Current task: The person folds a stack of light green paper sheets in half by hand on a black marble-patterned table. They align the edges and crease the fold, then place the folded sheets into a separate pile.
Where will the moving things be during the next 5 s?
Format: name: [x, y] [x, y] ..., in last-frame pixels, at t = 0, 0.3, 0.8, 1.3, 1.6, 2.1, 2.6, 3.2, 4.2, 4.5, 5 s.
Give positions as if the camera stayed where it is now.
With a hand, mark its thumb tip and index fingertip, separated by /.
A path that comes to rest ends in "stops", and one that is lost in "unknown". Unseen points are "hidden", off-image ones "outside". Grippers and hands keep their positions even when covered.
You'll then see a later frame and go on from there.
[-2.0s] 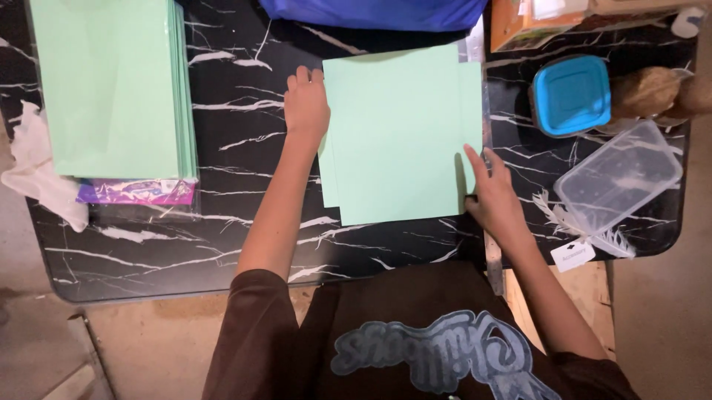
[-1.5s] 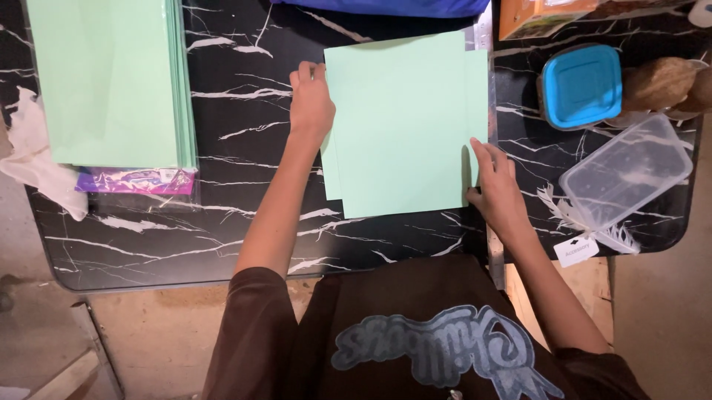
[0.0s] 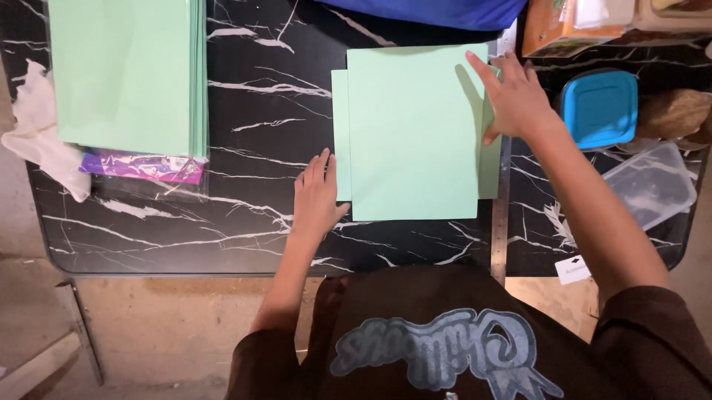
light green paper sheet: hidden hidden hidden hidden hidden hidden hidden [229, 50] [197, 173] [174, 206] [172, 209]
left hand: [346, 206]/[331, 157] [361, 102]/[329, 73] [358, 64]/[351, 63] [357, 74]/[330, 57] [354, 195]/[316, 162] [341, 248]/[317, 224] [262, 249]/[238, 221] [169, 120]/[193, 127] [158, 237]/[168, 233] [120, 267]/[128, 259] [157, 273]/[168, 259]
right hand: [486, 145]/[470, 53] [476, 100]/[489, 50] [484, 82]/[489, 56] [481, 83]/[503, 50] [509, 141]/[531, 111] [428, 224]/[437, 205] [323, 244]/[318, 232] [287, 251]/[281, 244] [294, 227]/[292, 219] [229, 221]/[233, 220] [263, 283]/[242, 210]

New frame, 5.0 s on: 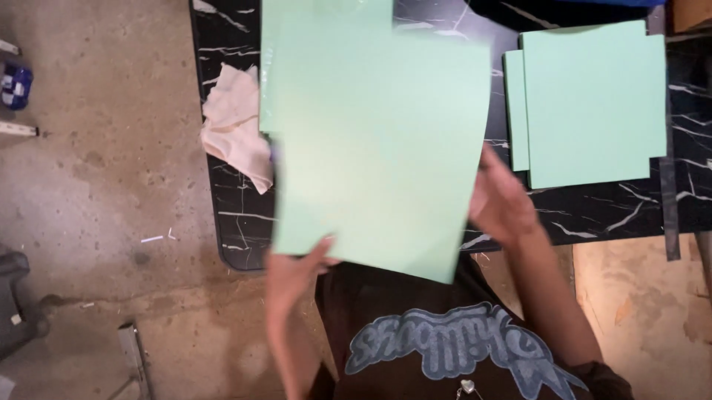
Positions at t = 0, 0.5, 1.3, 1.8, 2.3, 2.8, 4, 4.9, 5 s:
light green paper sheet: [378, 153] [481, 149] [467, 152] [467, 131] [467, 131] [467, 131] hidden hidden hidden
light green paper sheet: hidden hidden hidden [310, 60] [309, 133] [358, 186] [456, 163] stops
light green paper sheet: hidden hidden hidden hidden hidden hidden hidden [314, 98] [304, 143]
left hand: [329, 238]/[324, 230] [380, 199]/[368, 205] [292, 117]/[297, 104] [284, 147]/[285, 138] [251, 191]/[261, 181] [299, 232]/[314, 227] [314, 116]/[297, 106] [289, 176]/[285, 171] [259, 215]/[260, 208]
right hand: [547, 184]/[463, 142] [510, 177]/[507, 179] [507, 166]/[504, 164] [577, 227]/[618, 159] [508, 272]/[497, 249] [507, 255]/[501, 257] [501, 182]/[499, 180] stops

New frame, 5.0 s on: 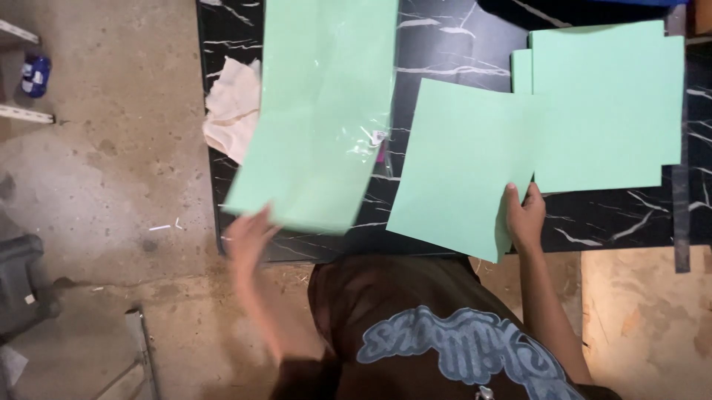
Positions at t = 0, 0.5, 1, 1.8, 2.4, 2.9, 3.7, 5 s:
light green paper sheet: [314, 139] [336, 153] [464, 158] [478, 154] [474, 147] hidden hidden hidden
light green paper sheet: hidden hidden hidden [325, 44] [260, 202] [518, 149] [463, 143] [461, 150]
left hand: [266, 209]/[267, 202] [351, 249]/[361, 215] [469, 227]/[480, 212] [283, 108]/[290, 131] [183, 221]/[175, 215] [484, 184]/[475, 176] [484, 236]/[505, 206] [287, 156]/[286, 142]
right hand: [510, 185]/[509, 191] [506, 183]/[506, 184] [500, 188]/[504, 183] [512, 182]/[506, 173] [512, 174]/[508, 183] [509, 188]/[500, 186] [533, 166]/[520, 171] [494, 180]/[498, 174]

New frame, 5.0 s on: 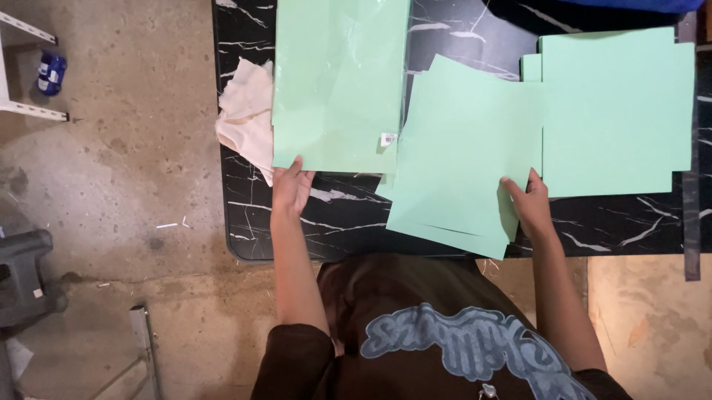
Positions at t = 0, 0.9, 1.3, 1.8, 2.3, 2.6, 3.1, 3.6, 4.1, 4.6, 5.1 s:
light green paper sheet: [337, 83] [339, 99] [209, 252] [464, 160] [474, 157] [474, 158] [470, 155] hidden hidden hidden hidden
light green paper sheet: hidden hidden [346, 92] [346, 92] [346, 92] [340, 88] [294, 177] [463, 154] [472, 156] stops
light green paper sheet: hidden hidden hidden hidden hidden hidden hidden hidden hidden [337, 51] [333, 78]
left hand: [299, 156]/[297, 143] [292, 162]/[284, 149] [125, 279]/[154, 237] [496, 194]/[496, 199] [389, 139]/[363, 123] [313, 155]/[289, 178] [236, 207]/[232, 204] [459, 214]/[476, 203] [444, 203]/[445, 185] [306, 116]/[312, 137] [301, 151]/[306, 159]

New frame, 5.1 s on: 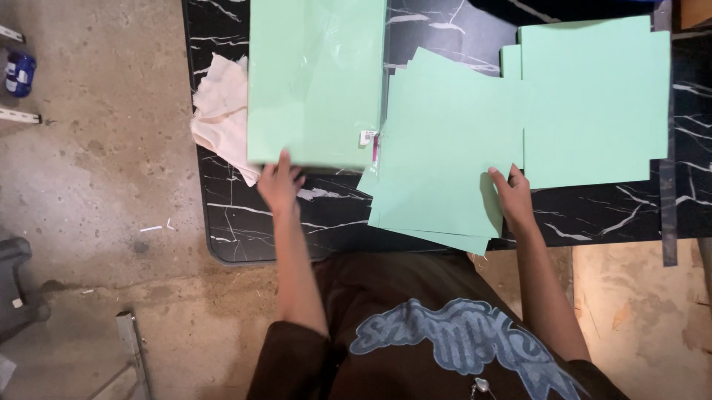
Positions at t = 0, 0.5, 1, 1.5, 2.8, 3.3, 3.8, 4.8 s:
light green paper sheet: [315, 80] [230, 200] [465, 150] [440, 163] [439, 161] [443, 161] hidden hidden
light green paper sheet: hidden hidden hidden hidden [301, 125] [155, 174] [460, 156] [446, 161]
left hand: [285, 153]/[290, 161] [255, 255]/[250, 233] [455, 215]/[455, 200] [449, 214]/[448, 186] [246, 191]/[252, 196] [193, 224]/[138, 216] [480, 220]/[469, 219] [278, 110]/[281, 134]
right hand: [493, 170]/[491, 168] [495, 174]/[491, 170] [509, 169]/[497, 171] [497, 173]/[489, 167] [486, 165]/[487, 171] [486, 172]/[486, 173] [504, 183]/[498, 182] [488, 173]/[486, 172]

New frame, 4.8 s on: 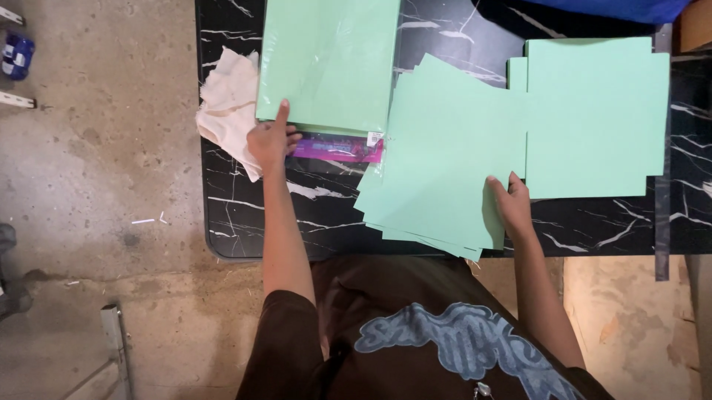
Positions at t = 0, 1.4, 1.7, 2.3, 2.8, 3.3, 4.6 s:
light green paper sheet: [327, 47] [454, 176] [452, 158] [459, 153] [458, 153] [461, 157] hidden
light green paper sheet: hidden hidden hidden hidden [328, 61] [312, 131] [452, 174]
left hand: [286, 103]/[287, 128] [467, 233]/[465, 225] [457, 220]/[453, 213] [320, 123]/[304, 125] [293, 121]/[302, 132] [254, 192]/[261, 200] [419, 154]/[429, 177]

